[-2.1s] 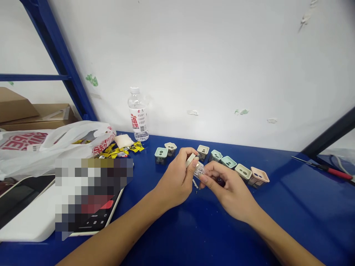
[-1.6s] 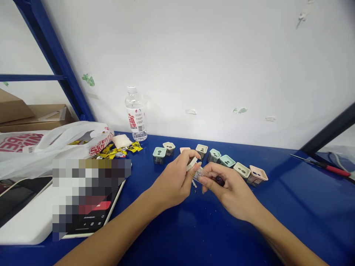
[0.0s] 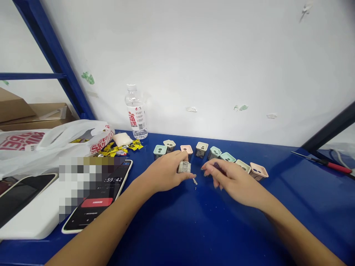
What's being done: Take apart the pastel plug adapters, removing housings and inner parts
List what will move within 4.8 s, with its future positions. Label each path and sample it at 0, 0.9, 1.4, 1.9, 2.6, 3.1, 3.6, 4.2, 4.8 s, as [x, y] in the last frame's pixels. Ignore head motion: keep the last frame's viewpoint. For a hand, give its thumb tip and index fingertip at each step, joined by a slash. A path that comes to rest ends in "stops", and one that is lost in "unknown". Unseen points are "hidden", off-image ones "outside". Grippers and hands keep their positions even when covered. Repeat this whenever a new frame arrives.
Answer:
cream pencil-sharpener-like adapter body: [185, 167] [182, 170] [181, 170] [182, 172] [182, 174] [182, 174] [181, 175] [185, 176] [185, 177]
left hand: [195, 176]/[186, 168] [188, 180]/[184, 170] [189, 181]/[183, 170] [188, 184]/[183, 171] [187, 186]/[184, 173] [187, 185]/[184, 173] [181, 183]/[187, 177] [191, 181]/[192, 181] [192, 181]/[192, 183]
right hand: [206, 166]/[203, 174] [198, 182]/[195, 185] [204, 183]/[200, 183] [203, 184]/[202, 187] [198, 184]/[197, 185] [201, 181]/[194, 182] [198, 180]/[196, 183] [199, 179]/[197, 183] [202, 179]/[199, 182]

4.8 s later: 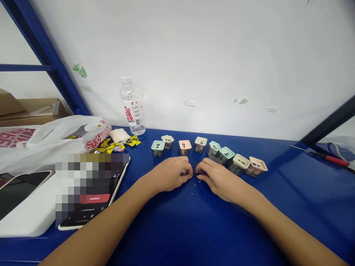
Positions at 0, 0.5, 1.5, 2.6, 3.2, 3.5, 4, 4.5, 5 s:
cream pencil-sharpener-like adapter body: [184, 172] [179, 169] [187, 166] [192, 172] [184, 164] stops
small screwdriver with red and purple handle: hidden hidden hidden hidden [207, 174] [207, 175] [206, 176] [205, 174] [212, 168]
small metal blade: [195, 174] [196, 171] [200, 161] [194, 174] [186, 168] stops
left hand: [190, 176]/[190, 178] [191, 160]/[188, 169] [199, 185]/[203, 154] [195, 178]/[203, 169] [186, 169]/[193, 162] [185, 171]/[192, 164] stops
right hand: [201, 174]/[198, 177] [204, 167]/[197, 170] [204, 163]/[206, 172] [195, 176]/[202, 184] [206, 178]/[200, 180] [208, 178]/[203, 182] [210, 179]/[203, 183] [207, 177]/[198, 179] [204, 171]/[201, 175]

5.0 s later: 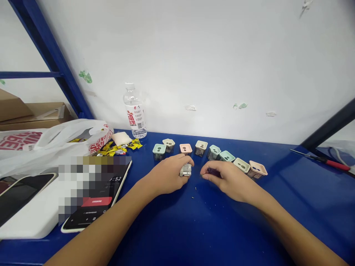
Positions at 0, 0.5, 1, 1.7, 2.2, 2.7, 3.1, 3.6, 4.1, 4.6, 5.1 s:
cream pencil-sharpener-like adapter body: [186, 170] [190, 172] [192, 173] [194, 173] [189, 169] [189, 171] [187, 175] [188, 174] [186, 173] [189, 173] [189, 174]
small screwdriver with red and purple handle: [213, 172] [215, 167] [213, 170] [216, 161] [215, 165] [210, 168] [217, 164] [224, 159] [223, 159] [222, 161] [220, 163]
small metal blade: [187, 174] [191, 176] [193, 176] [195, 177] [191, 173] [190, 175] [189, 178] stops
small metal blade: hidden [196, 167] [194, 168] [195, 168] [190, 165] [190, 166] [188, 172] stops
tiny screw: [196, 189] [196, 189] [196, 189] [196, 189] [196, 189] [195, 189] [198, 183] [197, 172] [197, 172] [200, 169] [194, 170]
left hand: [185, 176]/[193, 169] [192, 178]/[198, 171] [195, 178]/[202, 168] [198, 178]/[203, 170] [197, 176]/[200, 167] [193, 177]/[198, 169] [191, 180]/[200, 178] [203, 178]/[202, 179] [202, 175]/[201, 179] [195, 182]/[201, 170] [196, 181]/[197, 176]
right hand: [205, 174]/[202, 179] [198, 167]/[200, 173] [195, 171]/[204, 177] [205, 157]/[205, 167] [216, 149]/[212, 164] [210, 154]/[207, 168] [221, 148]/[215, 163] [235, 142]/[223, 156] [229, 148]/[224, 155] [227, 155]/[226, 157] [224, 160]/[223, 159]

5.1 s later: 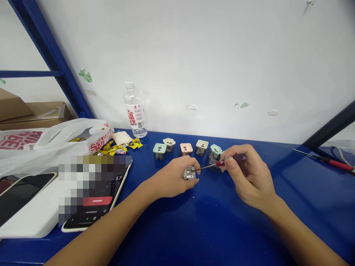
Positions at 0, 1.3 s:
small screwdriver with red and purple handle: [221, 163] [228, 157]
left hand: [196, 181]/[198, 175] [202, 172]/[197, 176]
right hand: [225, 160]/[224, 159] [233, 150]/[234, 154]

